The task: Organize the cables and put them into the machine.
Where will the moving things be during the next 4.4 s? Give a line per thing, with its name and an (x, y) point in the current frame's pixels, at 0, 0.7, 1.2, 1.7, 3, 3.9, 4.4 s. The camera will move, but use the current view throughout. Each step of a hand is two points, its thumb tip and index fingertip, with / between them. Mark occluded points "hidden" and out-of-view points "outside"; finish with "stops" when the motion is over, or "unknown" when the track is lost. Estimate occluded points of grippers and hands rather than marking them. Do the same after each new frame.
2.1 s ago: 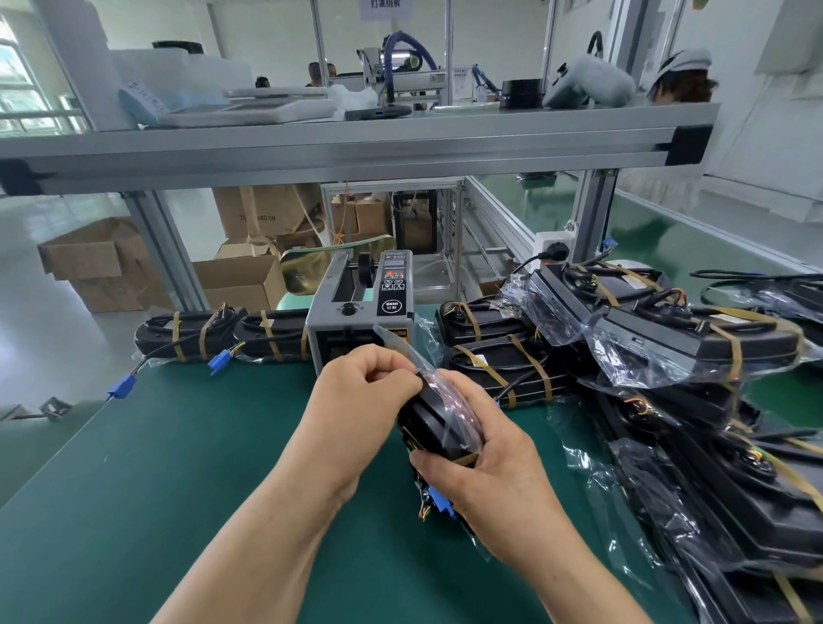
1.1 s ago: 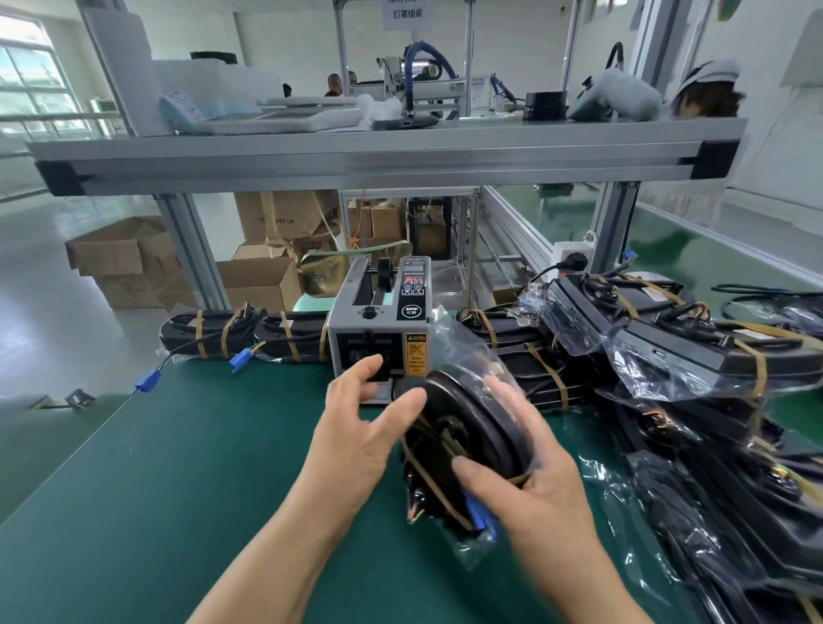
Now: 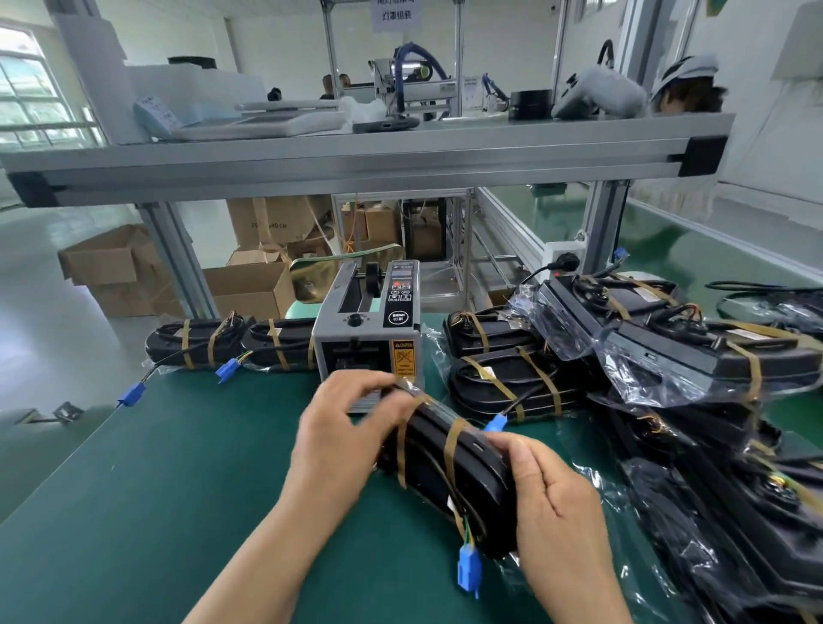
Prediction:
left hand: (412, 396)/(407, 381) (358, 357)/(356, 361) (446, 430)/(441, 451) (456, 448)/(460, 464) (482, 458)/(445, 444) (405, 408)/(398, 421) (359, 361)/(358, 367)
right hand: (510, 445)/(477, 444) (472, 466)/(468, 437) (468, 466)/(465, 440) (491, 452)/(458, 443) (490, 453)/(459, 443) (388, 405)/(412, 413) (394, 397)/(415, 391)

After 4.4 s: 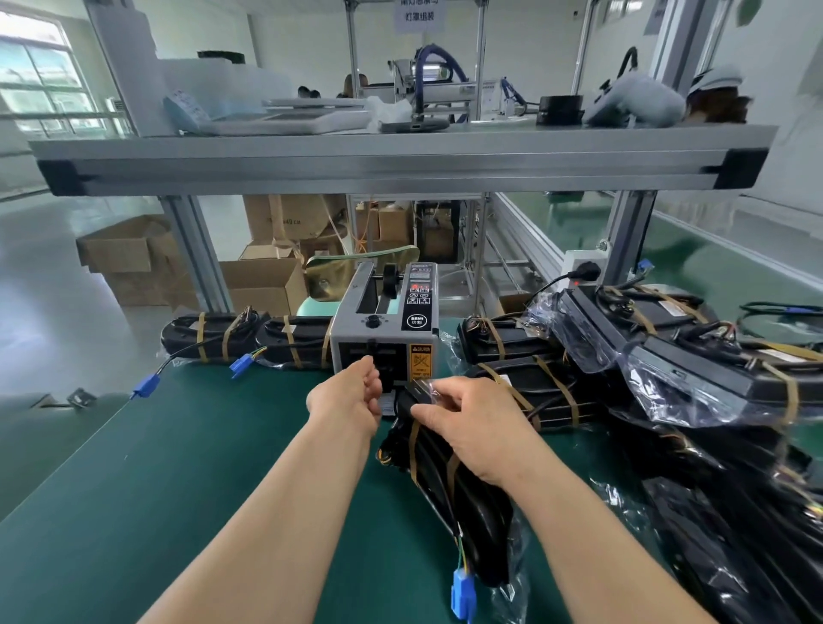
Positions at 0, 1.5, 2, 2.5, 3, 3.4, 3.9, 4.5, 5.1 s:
black unit with banded cable and plastic film: (453, 482) (452, 489) (451, 489) (452, 491) (459, 491) (489, 495) (480, 462) (480, 468) (476, 471)
left hand: (374, 363)/(373, 369) (412, 387)/(406, 397) (402, 378)/(403, 388) (413, 382)/(409, 392) (404, 382)/(414, 383) (447, 370)/(439, 396) (362, 369)/(366, 380) (375, 360)/(372, 370) (379, 354)/(374, 363)
right hand: (411, 403)/(431, 396) (403, 412)/(415, 385) (405, 414)/(411, 394) (405, 415)/(413, 397) (378, 420)/(414, 420) (415, 434)/(421, 423) (465, 410)/(488, 349) (468, 431)/(492, 368) (483, 419)/(475, 378)

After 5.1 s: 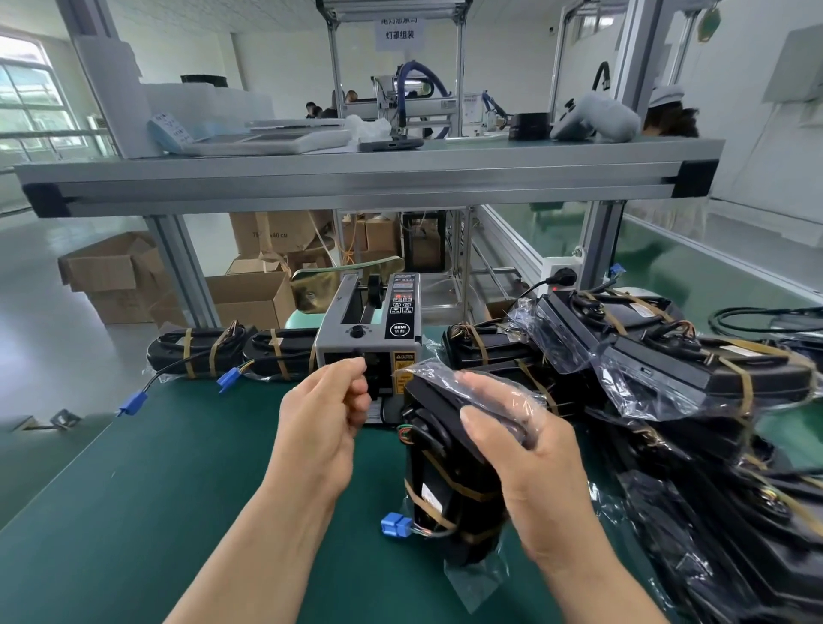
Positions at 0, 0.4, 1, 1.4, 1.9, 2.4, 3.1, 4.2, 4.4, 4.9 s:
black unit with banded cable and plastic film: (455, 470) (458, 473) (455, 475) (454, 476) (453, 477) (451, 478) (454, 480) (435, 444) (445, 466) (434, 509)
left hand: (362, 361)/(357, 371) (440, 395)/(443, 408) (445, 400)/(443, 413) (442, 404)/(444, 407) (435, 410)/(424, 381) (461, 410)/(429, 394) (464, 434)/(428, 400) (431, 396)/(413, 369) (446, 445)/(430, 400) (473, 550)/(448, 460)
right hand: (460, 419)/(453, 381) (506, 381)/(457, 374) (502, 387)/(449, 384) (499, 391)/(449, 384) (491, 393)/(442, 388) (494, 391)/(443, 390) (502, 393)/(451, 385) (498, 418)/(461, 387) (485, 464)/(470, 431) (454, 516)/(462, 456)

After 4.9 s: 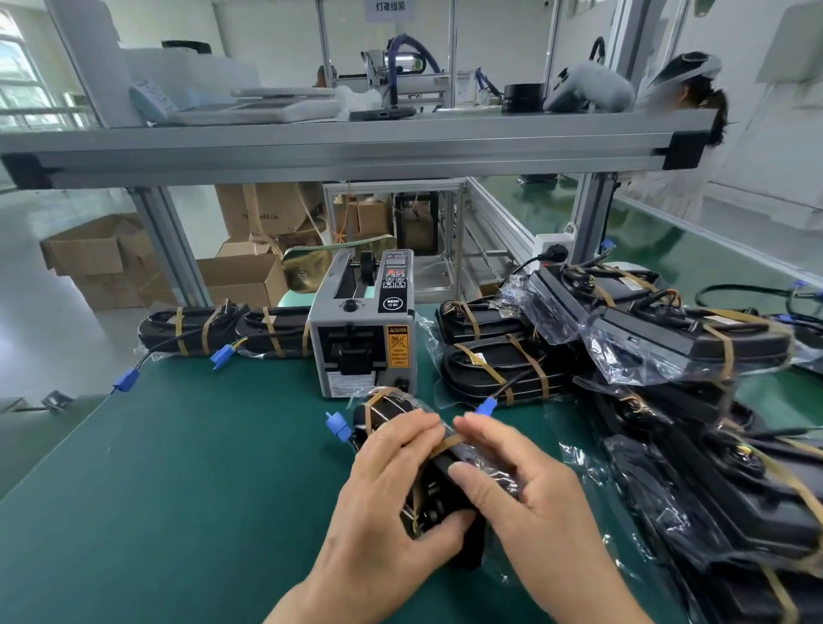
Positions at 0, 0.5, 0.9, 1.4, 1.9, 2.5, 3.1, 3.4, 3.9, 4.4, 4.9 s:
left hand: (465, 506)/(441, 424) (453, 511)/(431, 435) (446, 521)/(425, 444) (347, 349)/(350, 357) (349, 343)/(342, 344) (450, 471)/(448, 490) (450, 464)/(438, 479) (440, 465)/(435, 483) (440, 462)/(437, 493) (451, 470)/(444, 479) (462, 474)/(431, 455)
right hand: (446, 474)/(454, 419) (473, 467)/(450, 427) (459, 473)/(445, 450) (464, 469)/(446, 448) (487, 464)/(454, 450) (475, 450)/(452, 447) (478, 452)/(447, 464) (475, 450)/(443, 462) (475, 444)/(444, 456) (475, 444)/(442, 455) (475, 448)/(442, 468)

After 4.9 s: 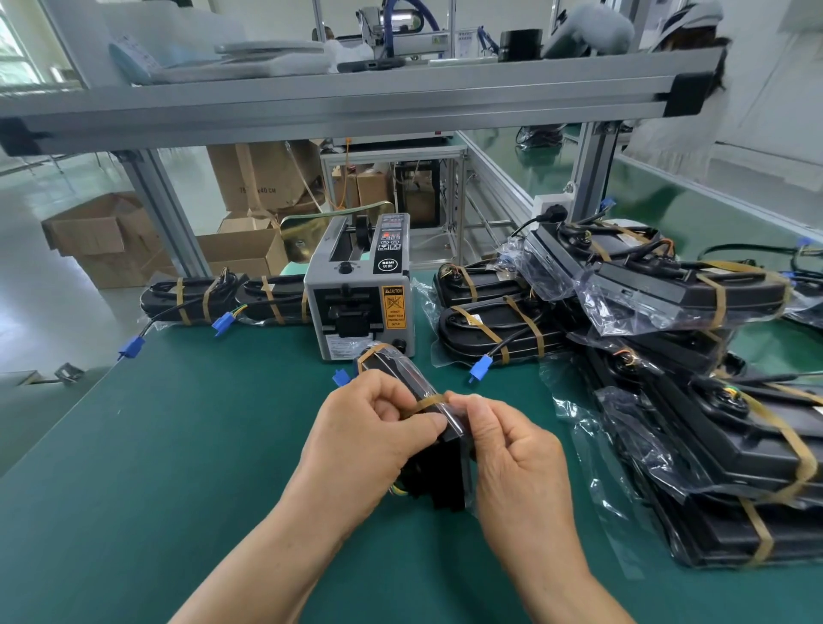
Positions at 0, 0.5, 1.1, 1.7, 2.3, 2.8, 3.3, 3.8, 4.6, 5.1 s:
left hand: (451, 417)/(422, 403) (460, 432)/(419, 407) (457, 441)/(407, 418) (349, 326)/(356, 340) (352, 307)/(350, 309) (378, 345)/(380, 356) (380, 349)/(373, 367) (384, 353)/(374, 365) (393, 341)/(375, 351) (397, 343)/(377, 353)
right hand: (465, 395)/(432, 412) (467, 395)/(434, 400) (372, 355)/(389, 349) (391, 334)/(402, 353) (395, 332)/(406, 353) (397, 333)/(405, 354) (392, 332)/(399, 351) (388, 335)/(397, 354) (398, 331)/(400, 350) (399, 332)/(402, 350)

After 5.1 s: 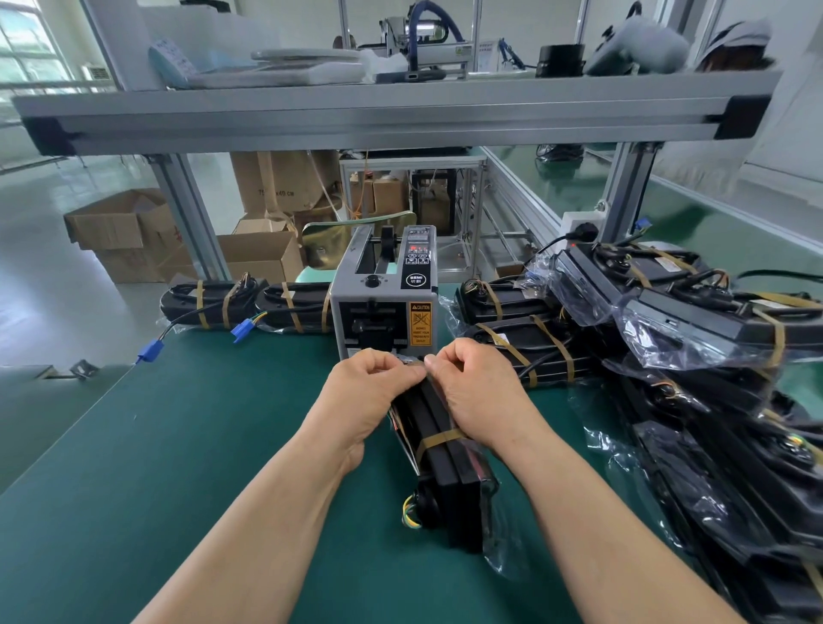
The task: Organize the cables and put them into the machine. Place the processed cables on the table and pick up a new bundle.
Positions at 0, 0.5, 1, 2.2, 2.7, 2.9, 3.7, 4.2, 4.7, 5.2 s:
black unit with banded cable and plastic film: (441, 454) (443, 455) (440, 457) (391, 438) (235, 363) (245, 343) (278, 344) (276, 341) stops
left hand: (426, 364)/(405, 373) (430, 365)/(411, 370) (430, 375)/(410, 364) (336, 401)/(331, 332) (179, 332)/(196, 360) (211, 309)/(219, 346) (241, 322)/(236, 336) (240, 328)/(227, 336) (356, 309)/(355, 290) (709, 302)/(721, 299)
right hand: (429, 352)/(430, 372) (433, 352)/(435, 371) (428, 367)/(439, 383) (424, 449)/(413, 399) (272, 312)/(289, 328) (262, 338)/(306, 309) (296, 353)/(336, 317) (300, 344)/(316, 304) (362, 335)/(360, 304) (817, 308)/(821, 249)

